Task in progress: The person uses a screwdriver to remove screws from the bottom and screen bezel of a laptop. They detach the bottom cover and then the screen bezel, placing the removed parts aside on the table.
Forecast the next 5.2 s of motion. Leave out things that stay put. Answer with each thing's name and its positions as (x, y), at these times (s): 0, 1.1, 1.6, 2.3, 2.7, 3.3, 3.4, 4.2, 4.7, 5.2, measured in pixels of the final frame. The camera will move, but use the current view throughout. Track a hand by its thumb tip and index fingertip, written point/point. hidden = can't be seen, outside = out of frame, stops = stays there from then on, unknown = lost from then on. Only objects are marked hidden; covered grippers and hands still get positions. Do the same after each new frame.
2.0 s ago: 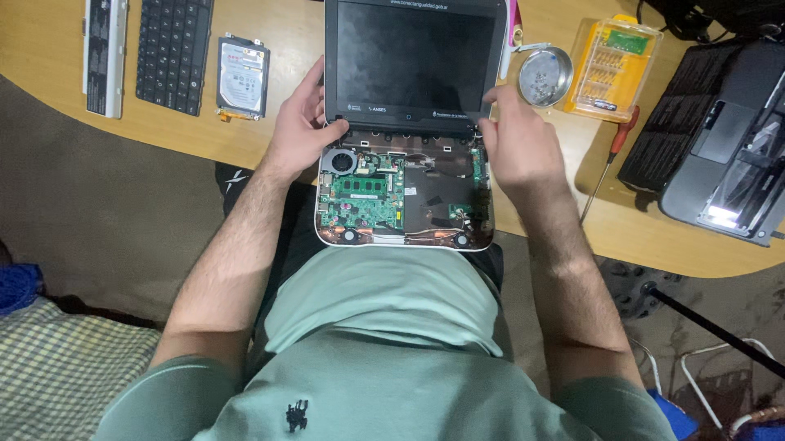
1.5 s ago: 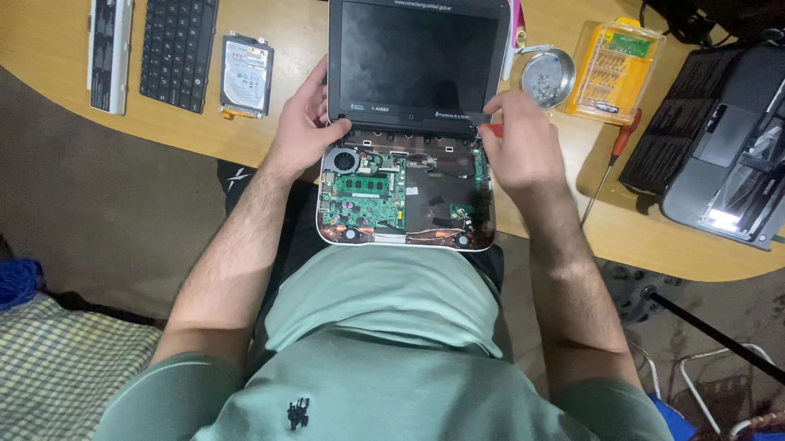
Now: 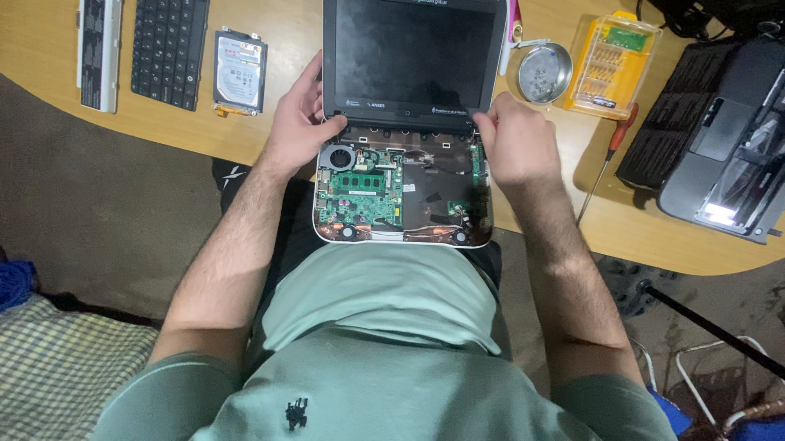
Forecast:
short orange-handled screwdriver: hidden (503, 150) (499, 180) (503, 188) (486, 199) (481, 191) (508, 177) (553, 119) stops
left hand: (346, 118)/(321, 52) (414, 141)/(416, 126) (458, 163)/(467, 144) (442, 165)/(449, 158) (452, 192)/(455, 191) (449, 196)/(457, 190) (441, 186)/(452, 178) (318, 96)/(307, 65) (319, 94)/(312, 62) (319, 92)/(315, 64)
right hand: (479, 114)/(493, 128) (493, 152)/(512, 127) (486, 181)/(509, 165) (517, 176)/(489, 165) (456, 193)/(460, 185) (464, 185)/(472, 178) (492, 168)/(497, 164) (549, 118)/(555, 115) stops

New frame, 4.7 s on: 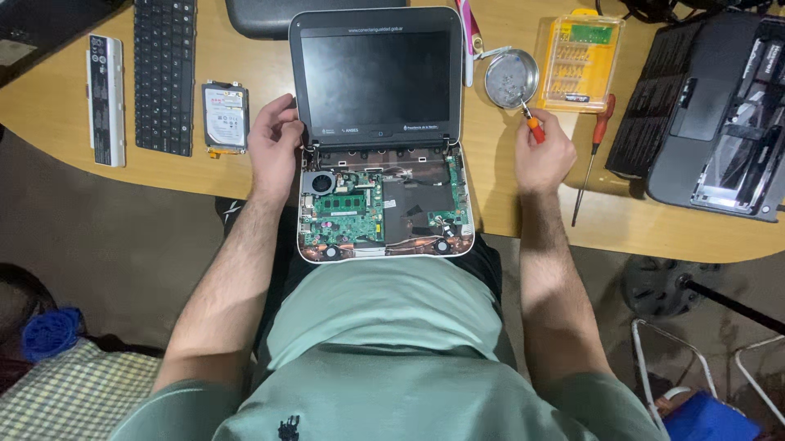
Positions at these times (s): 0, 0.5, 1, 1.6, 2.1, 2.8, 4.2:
small open laptop with exposed motherboard: (381, 138) (381, 138) (379, 139) (371, 154) (375, 194) (385, 203) (375, 197)
short orange-handled screwdriver: (532, 123) (534, 122) (542, 153) (483, 167) (478, 196) (448, 162) hidden
left hand: (299, 126)/(289, 98) (298, 124)/(291, 99) (299, 108)/(300, 82) (304, 113)/(303, 85) (308, 145)/(307, 127) (327, 139)/(318, 143) (322, 88)/(322, 78)
right hand: (525, 120)/(529, 113) (527, 119)/(531, 115) (533, 146)/(541, 144) (456, 167)/(472, 176) (445, 200)/(466, 207) (450, 167)/(448, 168) (319, 63)/(333, 54)

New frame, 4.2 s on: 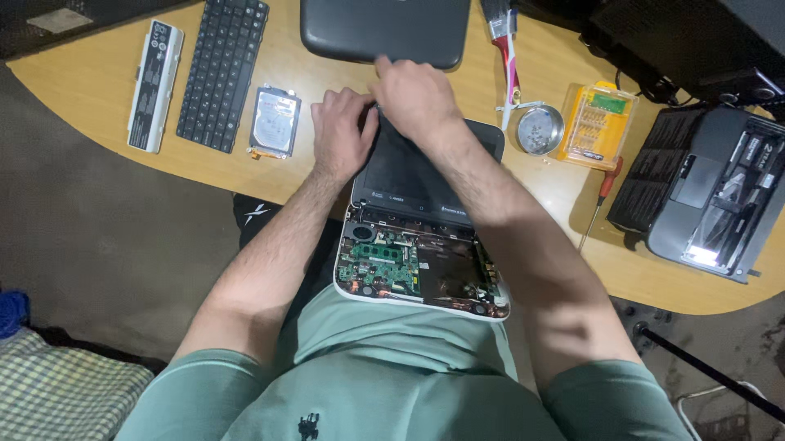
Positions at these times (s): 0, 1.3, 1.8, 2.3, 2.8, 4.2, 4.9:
right hand: (376, 86)/(390, 81) (373, 90)/(371, 66) (382, 87)/(370, 66) (381, 95)/(356, 73) (376, 93)/(371, 82) (383, 94)/(375, 74) (387, 92)/(386, 78)

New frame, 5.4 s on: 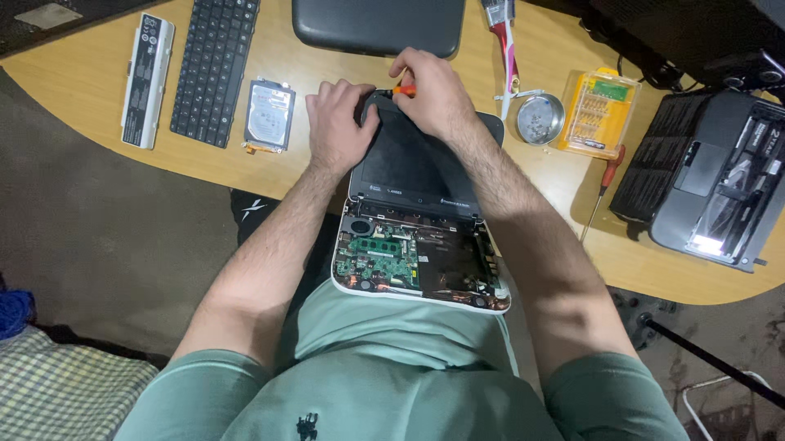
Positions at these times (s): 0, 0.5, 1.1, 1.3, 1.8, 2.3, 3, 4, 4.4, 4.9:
short orange-handled screwdriver: (397, 91) (396, 95) (394, 93) (380, 87) hidden hidden (414, 90) (448, 165) (447, 160) (466, 173)
left hand: (372, 105)/(372, 89) (372, 106)/(372, 90) (373, 105)/(372, 90) (372, 110)/(374, 90) (376, 108)/(370, 100) (373, 104)/(369, 103) (377, 101)/(376, 98) (422, 157)/(425, 159) (426, 167)/(436, 165) (418, 166)/(420, 167)
right hand: (400, 96)/(395, 80) (394, 99)/(391, 81) (401, 95)/(390, 80) (375, 96)/(375, 69) (372, 71)/(371, 52) (370, 83)/(358, 60) (401, 95)/(410, 90) (438, 166)/(442, 154) (441, 164)/(449, 156) (441, 174)/(445, 170)

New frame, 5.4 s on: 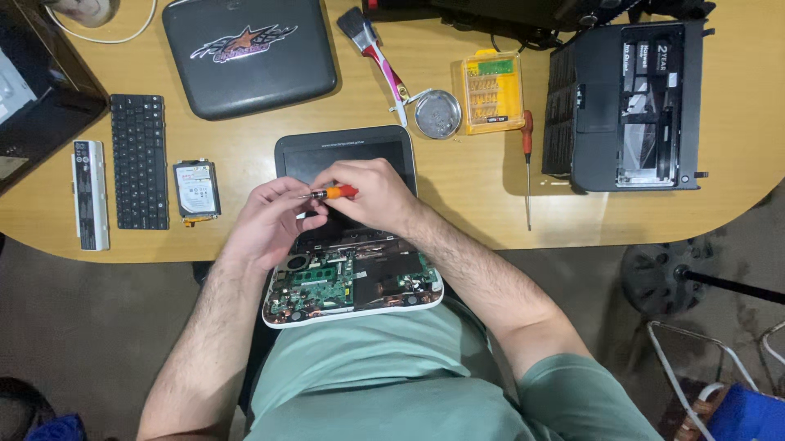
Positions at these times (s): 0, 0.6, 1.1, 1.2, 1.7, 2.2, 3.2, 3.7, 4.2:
short orange-handled screwdriver: (334, 192) (464, 164) (479, 150) (479, 150) (478, 148) (482, 152) (428, 207) (427, 151) (416, 145)
left hand: (309, 193)/(312, 193) (255, 191)/(258, 189) (266, 204)/(267, 204) (267, 204)/(268, 204) (267, 202)/(269, 203) (269, 202)/(272, 204) (384, 145)/(380, 142) (383, 149)/(372, 148) (385, 150)/(371, 147)
right hand: (321, 197)/(311, 187) (450, 161)/(449, 156) (470, 150)/(469, 144) (470, 150)/(469, 145) (468, 146)/(469, 142) (467, 149)/(471, 142) (418, 207)/(412, 223) (416, 154)/(421, 150) (403, 143)/(408, 140)

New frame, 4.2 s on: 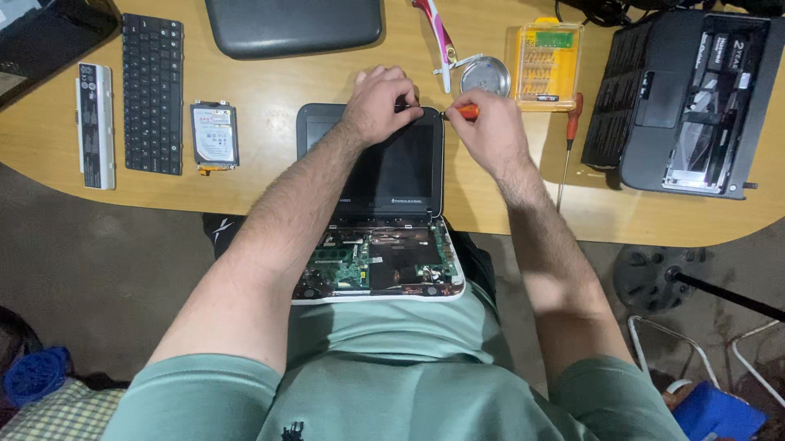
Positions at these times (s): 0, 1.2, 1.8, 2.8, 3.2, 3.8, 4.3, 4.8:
short orange-handled screwdriver: (462, 113) hidden hidden hidden hidden (440, 109) (444, 110) (447, 110)
right hand: (449, 108)/(454, 106) (443, 103)/(428, 89) (442, 102)/(425, 78) (439, 103)/(441, 90) (443, 96)/(435, 88) (435, 116)/(443, 92) (433, 98)/(450, 88) (446, 111)/(432, 89)

